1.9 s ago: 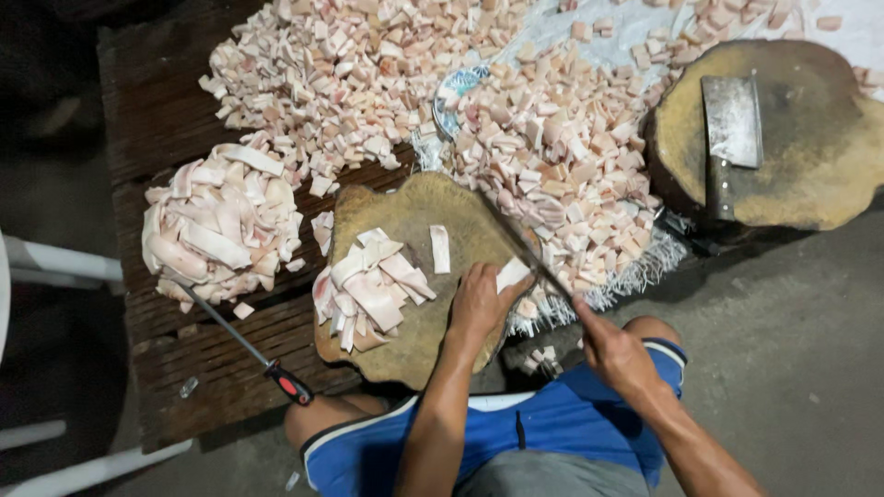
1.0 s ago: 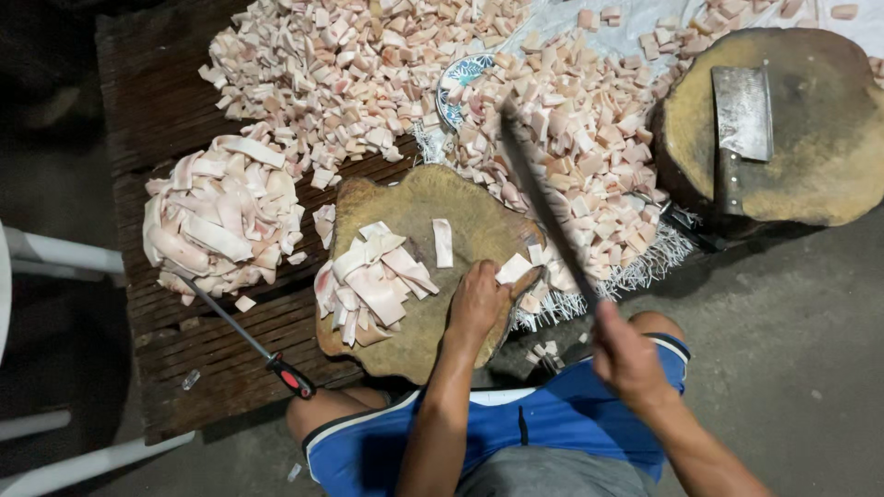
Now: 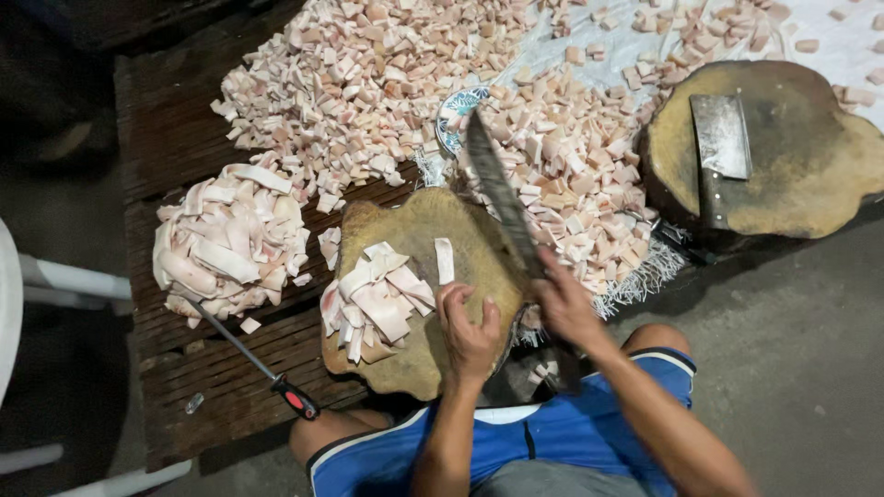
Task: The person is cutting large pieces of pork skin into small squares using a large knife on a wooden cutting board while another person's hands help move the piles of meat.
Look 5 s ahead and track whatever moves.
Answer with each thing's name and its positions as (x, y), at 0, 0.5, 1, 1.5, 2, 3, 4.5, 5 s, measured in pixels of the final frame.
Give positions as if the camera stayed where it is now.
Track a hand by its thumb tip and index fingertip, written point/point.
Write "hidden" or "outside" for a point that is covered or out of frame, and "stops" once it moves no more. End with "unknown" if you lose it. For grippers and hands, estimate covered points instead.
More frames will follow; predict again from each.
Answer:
long dark machete: (518, 232) (412, 240) (412, 240) (412, 240) (412, 240) (412, 240) (526, 276) (528, 283)
heap of diced pork skin: (569, 186) (566, 176) (560, 164) (555, 132) (544, 101) (561, 93) (545, 145) (545, 145)
rectangular pork skin strip: (443, 260) (443, 260) (443, 260) (443, 260) hidden hidden (449, 254) (475, 262)
left hand: (489, 301)/(472, 289) (543, 293)/(529, 255) (570, 268)/(559, 211) (546, 194)/(547, 134) (524, 145)/(517, 110) (530, 128)/(531, 96) (450, 270)/(440, 259) (471, 270)/(468, 258)
right hand: (545, 280)/(546, 245) (549, 295)/(577, 271) (551, 258)/(596, 226) (528, 198)/(576, 147) (565, 145)/(577, 95) (548, 155)/(562, 119) (546, 331)/(551, 320) (552, 336)/(554, 314)

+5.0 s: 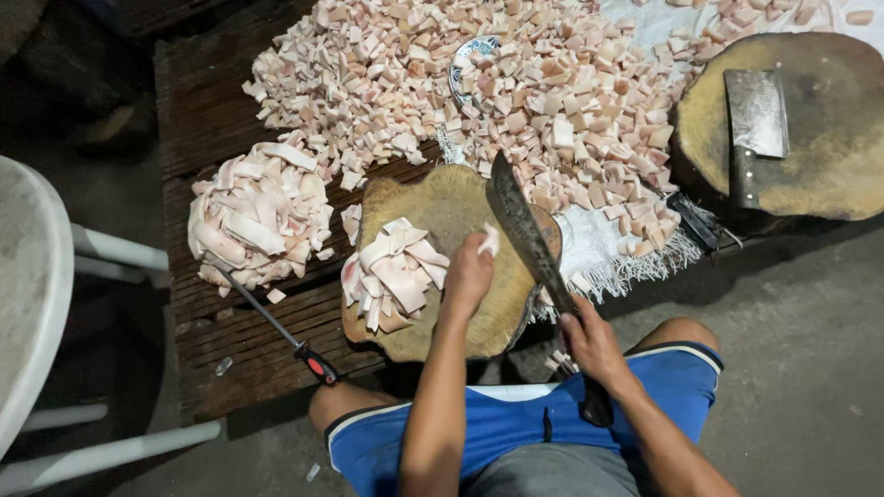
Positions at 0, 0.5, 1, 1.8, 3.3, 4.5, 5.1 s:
long dark machete: (543, 265) (536, 260) (538, 261) (574, 239) (565, 259) (590, 232) (527, 265)
rectangular pork skin strip: (489, 242) (518, 271) (524, 279) (532, 270) hidden hidden hidden
wide pinkish pork skin strip: hidden hidden hidden hidden (434, 249) (528, 241) (515, 255)
long thin pork skin strip: hidden hidden hidden hidden hidden (490, 213) (473, 279)
left hand: (485, 250)/(482, 239) (509, 278)/(511, 267) (511, 282)/(510, 274) (520, 274)/(518, 270) (445, 255)/(426, 239) (502, 235)/(497, 232) (479, 281)/(477, 288)
right hand: (565, 317)/(567, 296) (585, 332)/(574, 286) (590, 332)/(578, 286) (612, 318)/(613, 273) (613, 334)/(604, 288) (621, 315)/(625, 273) (597, 361)/(586, 311)

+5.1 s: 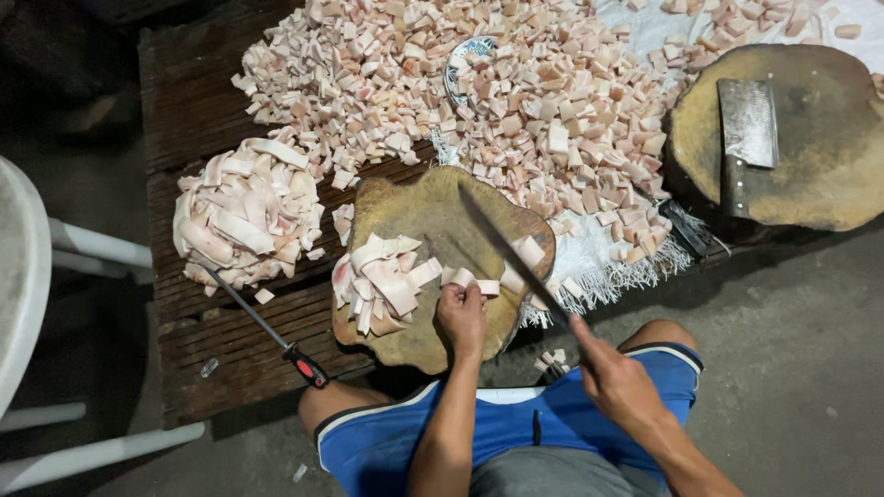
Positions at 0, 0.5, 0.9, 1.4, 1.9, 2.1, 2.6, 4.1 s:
long dark machete: (522, 269) (513, 294) (524, 276) (590, 268) (593, 281) (595, 269) (595, 214) (570, 265)
wide pinkish pork skin strip: (522, 262) (522, 262) (522, 262) (522, 262) (492, 237) (505, 217) (526, 258) (535, 254)
long thin pork skin strip: (467, 282) (457, 287) (456, 291) (435, 265) (447, 260) stops
left hand: (473, 283)/(471, 290) (447, 284)/(446, 290) (454, 295)/(455, 304) (493, 280)/(464, 271) (493, 241)/(492, 227) (498, 236)/(501, 208) (485, 295)/(511, 279) (506, 281)/(524, 261)
right hand: (589, 366)/(580, 316) (577, 374)/(562, 325) (579, 369)/(573, 325) (611, 343)/(618, 303) (610, 344)/(615, 307) (613, 340)/(619, 301) (635, 322)/(644, 279) (603, 321)/(595, 280)

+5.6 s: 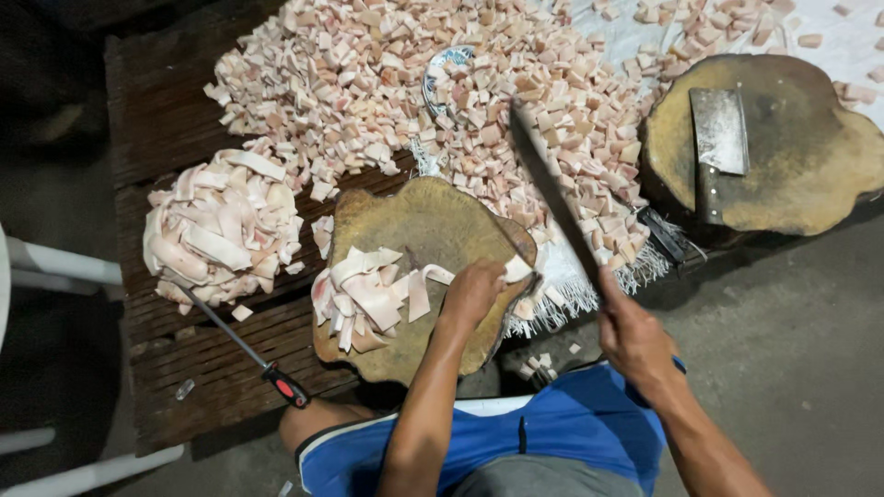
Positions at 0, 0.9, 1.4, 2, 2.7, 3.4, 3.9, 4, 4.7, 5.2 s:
long dark machete: (566, 221) (531, 263) (517, 267) (560, 251) (561, 241) (582, 211) (543, 235) (570, 206) (538, 248) (538, 249)
long thin pork skin strip: (437, 273) (437, 273) (437, 273) (441, 272) (505, 279) (519, 267) (507, 283) (510, 280) (511, 285) (505, 290)
left hand: (505, 287)/(503, 274) (474, 293)/(463, 270) (491, 292)/(493, 276) (429, 278)/(425, 265) (494, 284)/(490, 279) (509, 273)/(506, 267) (490, 293)/(482, 286) (496, 291)/(488, 285) (501, 285)/(493, 282) (487, 287)/(484, 286)
right hand: (607, 319)/(607, 274) (592, 357)/(589, 310) (574, 343)/(559, 298) (597, 331)/(592, 287) (598, 330)/(603, 287) (611, 323)/(622, 281) (590, 327)/(590, 283) (606, 325)/(612, 285) (579, 338)/(568, 294) (580, 350)/(580, 306)

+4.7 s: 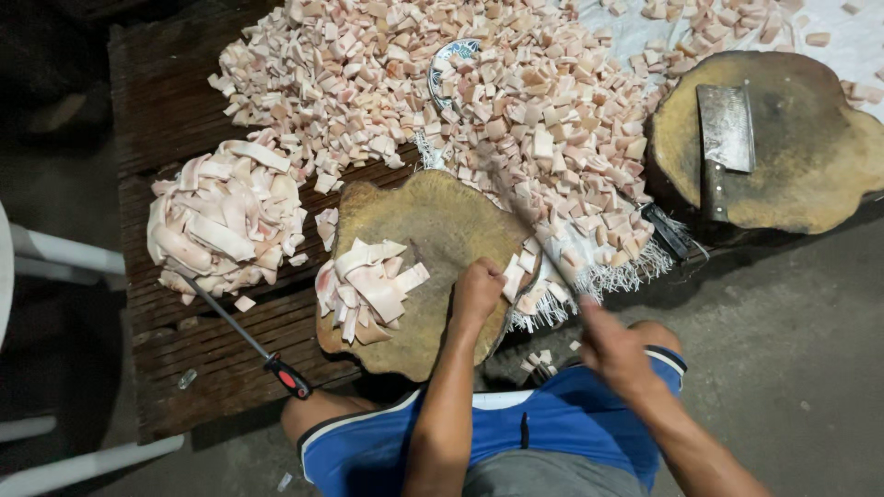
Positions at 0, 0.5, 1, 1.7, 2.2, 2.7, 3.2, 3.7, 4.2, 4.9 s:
long dark machete: (541, 242) (542, 242) (527, 246) (583, 250) (593, 197) (562, 219) (542, 232) (524, 257) (526, 267) (568, 248)
flat pale pork skin strip: (410, 279) (410, 279) (413, 273) (483, 265) (513, 268) (520, 265) (511, 275) (508, 276) hidden hidden
cream pork skin strip: hidden (367, 254) (367, 254) (367, 254) (367, 254) (367, 254) (367, 254) (367, 254) (371, 251) (511, 261)
left hand: (504, 279)/(496, 276) (490, 280)/(486, 280) (410, 275)/(403, 264) (484, 272)/(481, 264) (505, 285)/(503, 262) (528, 277)/(503, 268) (527, 279)/(502, 271) (513, 299)/(499, 274) (361, 256)/(352, 243) (500, 279)/(498, 252)
right hand: (581, 332)/(571, 288) (583, 344)/(583, 300) (574, 333)/(573, 288) (613, 322)/(616, 287) (620, 320)/(633, 282) (602, 320)/(606, 278) (591, 328)/(587, 281) (571, 339)/(565, 294) (587, 349)/(574, 303) (598, 326)/(602, 286)

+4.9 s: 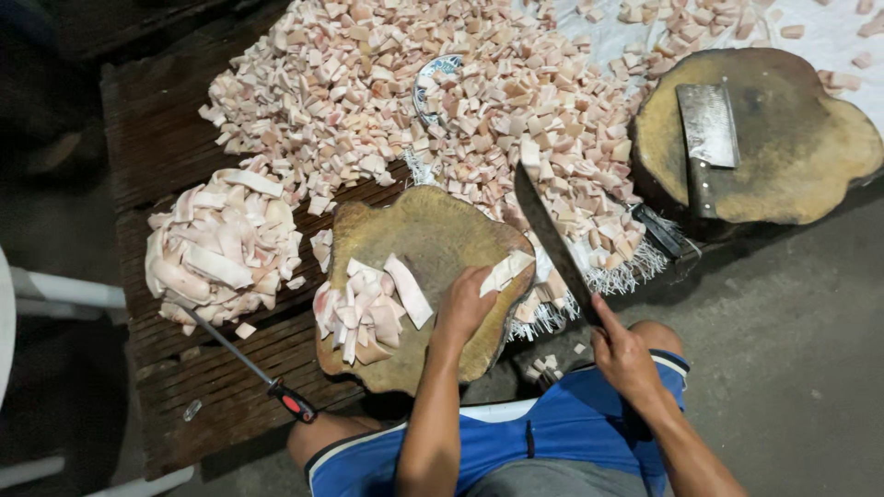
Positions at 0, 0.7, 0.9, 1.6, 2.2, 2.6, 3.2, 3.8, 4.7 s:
long dark machete: (561, 255) (546, 231) (567, 207) (517, 261) (518, 259) (513, 276) (525, 282) (566, 259) (582, 199)
broad pink pork skin strip: (407, 290) (407, 290) (407, 290) (407, 290) (407, 290) (407, 290) (399, 274) (472, 273) (511, 272)
left hand: (495, 291)/(491, 263) (503, 293)/(495, 271) (508, 290)/(493, 259) (512, 299)/(483, 278) (520, 287)/(500, 278) (510, 292)/(497, 281) (439, 296)/(409, 276) (477, 297)/(456, 259) (502, 296)/(497, 262)
right hand: (596, 331)/(597, 291) (593, 325)/(591, 281) (598, 332)/(605, 291) (575, 340)/(560, 293) (583, 337)/(567, 288) (583, 351)/(569, 304) (587, 358)/(573, 311) (600, 333)/(602, 297) (610, 330)/(613, 288)

